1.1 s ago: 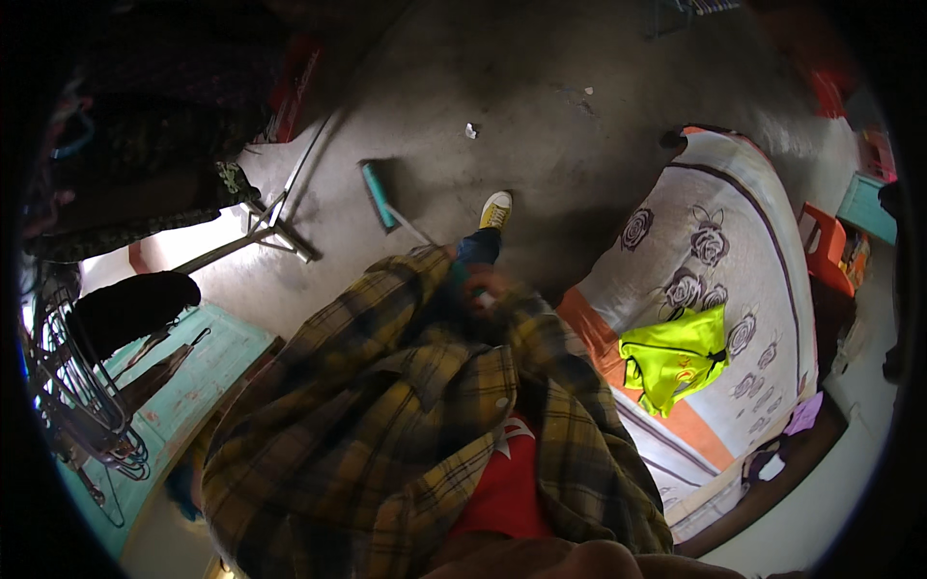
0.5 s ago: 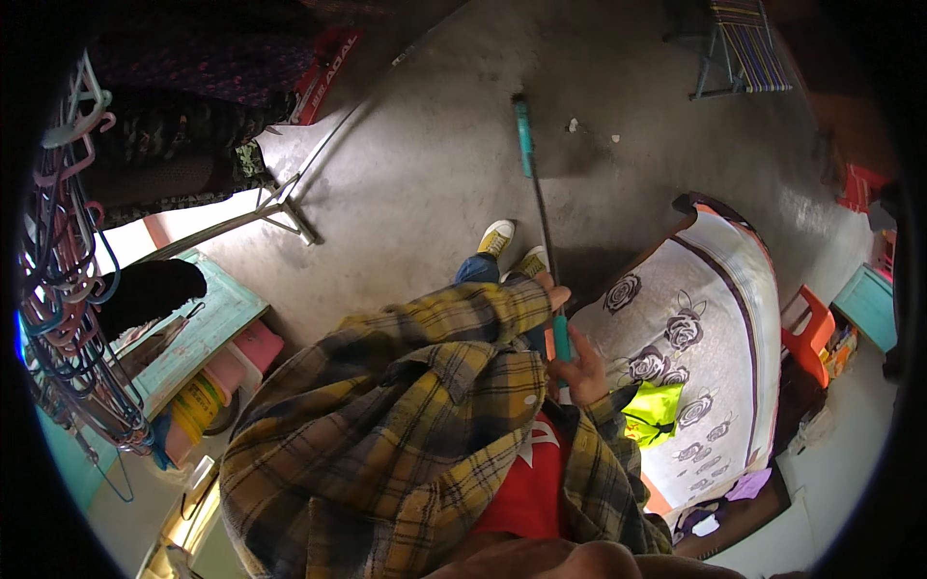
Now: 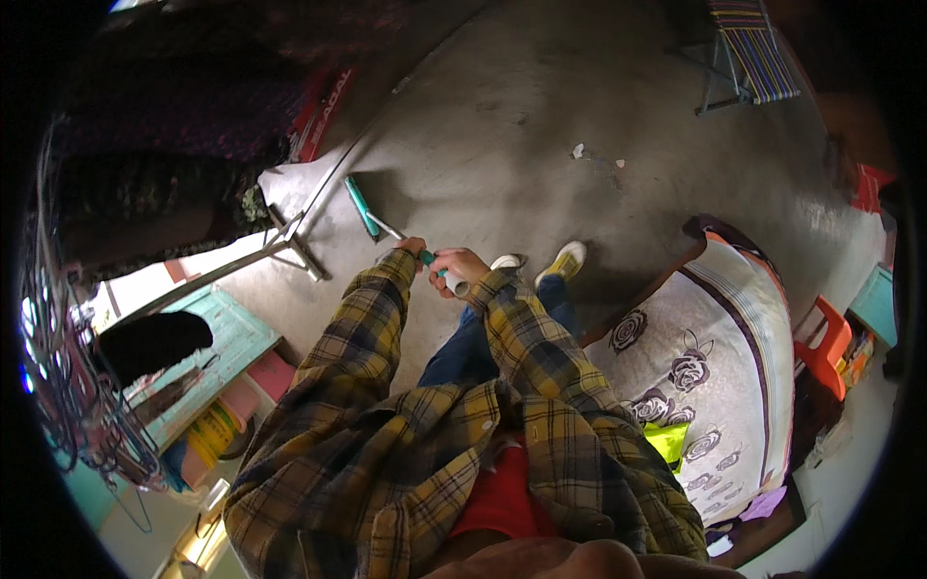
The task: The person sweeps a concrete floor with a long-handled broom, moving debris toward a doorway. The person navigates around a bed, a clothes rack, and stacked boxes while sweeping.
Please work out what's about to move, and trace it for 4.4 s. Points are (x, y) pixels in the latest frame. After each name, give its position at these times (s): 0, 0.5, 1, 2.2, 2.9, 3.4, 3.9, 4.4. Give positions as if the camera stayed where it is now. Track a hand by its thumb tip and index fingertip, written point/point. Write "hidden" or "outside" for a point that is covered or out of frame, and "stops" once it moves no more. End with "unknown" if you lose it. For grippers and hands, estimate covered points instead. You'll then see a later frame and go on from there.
long-handled teal broom: (392, 233) (608, 193) (657, 157) (653, 23) (655, 104) outside outside (537, 6)
left hand: (423, 243)/(426, 253) (633, 265)/(621, 268) (665, 249)/(649, 245) (643, 73)/(628, 68) (659, 165)/(641, 152) (581, 36)/(562, 31) outside (534, 71)/(526, 79)
right hand: (437, 281)/(437, 274) (676, 303)/(659, 283) (718, 305)/(704, 286) (685, 78)/(675, 76) (654, 200)/(646, 205) (630, 45)/(617, 45) (539, 4)/outside (608, 74)/(591, 42)

